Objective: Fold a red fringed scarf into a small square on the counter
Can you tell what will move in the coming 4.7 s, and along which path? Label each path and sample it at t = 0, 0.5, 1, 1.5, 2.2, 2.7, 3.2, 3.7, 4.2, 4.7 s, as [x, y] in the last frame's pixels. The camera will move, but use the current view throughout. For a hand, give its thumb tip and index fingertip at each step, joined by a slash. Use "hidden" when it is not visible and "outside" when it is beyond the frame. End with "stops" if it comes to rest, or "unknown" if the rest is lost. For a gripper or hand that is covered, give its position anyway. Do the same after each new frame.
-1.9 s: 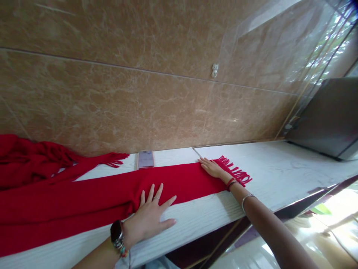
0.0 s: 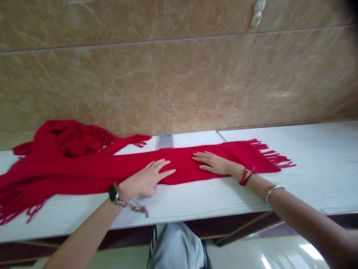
left hand: [156, 183]/[176, 172] [118, 175]/[134, 167] [151, 185]/[156, 180] [170, 172]/[174, 168] [171, 172]/[173, 165] [173, 174]/[172, 173] [159, 178]/[162, 175] [160, 172]/[166, 169] [154, 179]/[156, 178] [163, 175]/[164, 170]
right hand: [199, 168]/[191, 159] [200, 168]/[192, 159] [199, 168]/[191, 159] [195, 169]/[187, 159] [183, 169]/[183, 171] [178, 172]/[177, 171] [178, 174]/[180, 174] stops

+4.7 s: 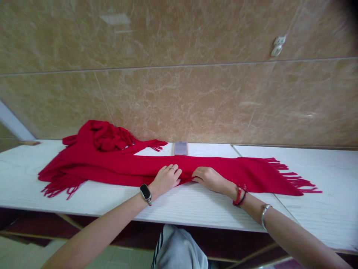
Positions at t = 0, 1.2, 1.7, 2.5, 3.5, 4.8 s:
left hand: [178, 178]/[180, 174] [186, 182]/[187, 177] [185, 187]/[187, 189] [190, 196]/[195, 191] [186, 201]/[197, 190] [189, 193]/[196, 189]
right hand: [193, 179]/[192, 180] [194, 176]/[193, 177] [198, 186]/[196, 189] [201, 172]/[194, 165] [209, 167]/[203, 160] [225, 190]/[217, 185]

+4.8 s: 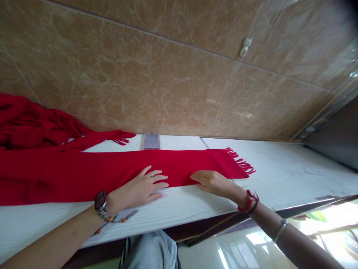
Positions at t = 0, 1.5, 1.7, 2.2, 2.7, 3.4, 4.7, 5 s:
red fringed scarf: [115, 172] [115, 174] [111, 170] [107, 169] [139, 170] [157, 167] [158, 171] [159, 168]
left hand: [161, 194]/[169, 187] [180, 185]/[182, 186] [172, 162]/[175, 164] [170, 153]/[169, 152] [181, 139]/[181, 137] [223, 138]/[228, 138] [224, 148]/[224, 148] [228, 147]/[232, 146]
right hand: [196, 184]/[189, 179] [191, 183]/[188, 183] [187, 183]/[187, 185] [184, 182]/[185, 186] [201, 174]/[196, 173] [255, 165]/[251, 169] [254, 176]/[243, 167] [248, 172]/[239, 168]

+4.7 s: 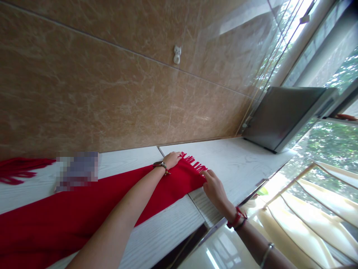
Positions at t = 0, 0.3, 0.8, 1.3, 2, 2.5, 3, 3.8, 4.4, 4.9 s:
red fringed scarf: [92, 211] [92, 207] [87, 207] [67, 217] [34, 232] [46, 230] [40, 233] [42, 231] [28, 240] outside
left hand: [181, 157]/[182, 157] [182, 156]/[187, 154] [185, 169]/[187, 160] [175, 170]/[177, 164] [149, 192]/[147, 177] unknown
right hand: [208, 183]/[198, 176] [203, 180]/[195, 177] [203, 181]/[192, 175] [188, 182]/[185, 172] [171, 174]/[170, 168] [168, 169]/[167, 162] [173, 172]/[172, 161] [169, 171]/[166, 163] [154, 174]/[153, 166] [146, 181]/[145, 172]

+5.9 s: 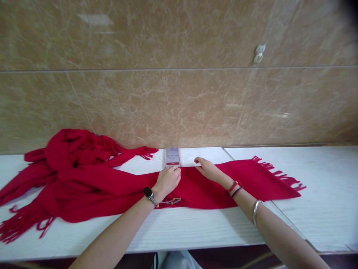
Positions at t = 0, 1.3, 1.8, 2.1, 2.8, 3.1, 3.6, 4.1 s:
red fringed scarf: [148, 184] [156, 191] [162, 190] [157, 181] [160, 181] [166, 183] [180, 179] [176, 179]
left hand: [179, 173]/[180, 175] [172, 192]/[175, 192] [172, 174]/[177, 174] [179, 193]/[178, 194] [183, 191]/[194, 180] [201, 192]/[212, 182] [215, 188]/[220, 186] [203, 173]/[204, 172]
right hand: [197, 167]/[193, 164] [190, 205]/[187, 195] [196, 173]/[191, 173] [198, 185]/[194, 187] [211, 182]/[204, 179] [232, 186]/[223, 177] [241, 176]/[232, 169] [243, 194]/[231, 175]

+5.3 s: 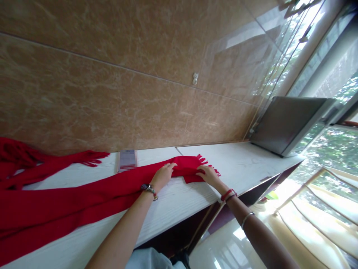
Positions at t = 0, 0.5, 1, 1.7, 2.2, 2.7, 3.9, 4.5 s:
left hand: [172, 169]/[177, 166] [190, 173]/[192, 165] [190, 172]/[192, 166] [190, 169]/[188, 169] [191, 171]/[189, 171] [187, 178]/[192, 179] [199, 192]/[196, 180] unknown
right hand: [197, 173]/[195, 171] [198, 170]/[197, 170] [201, 169]/[198, 171] [198, 170]/[195, 172] [198, 170]/[195, 171] [206, 179]/[201, 180] [193, 161]/[189, 160] [192, 148]/[189, 147]

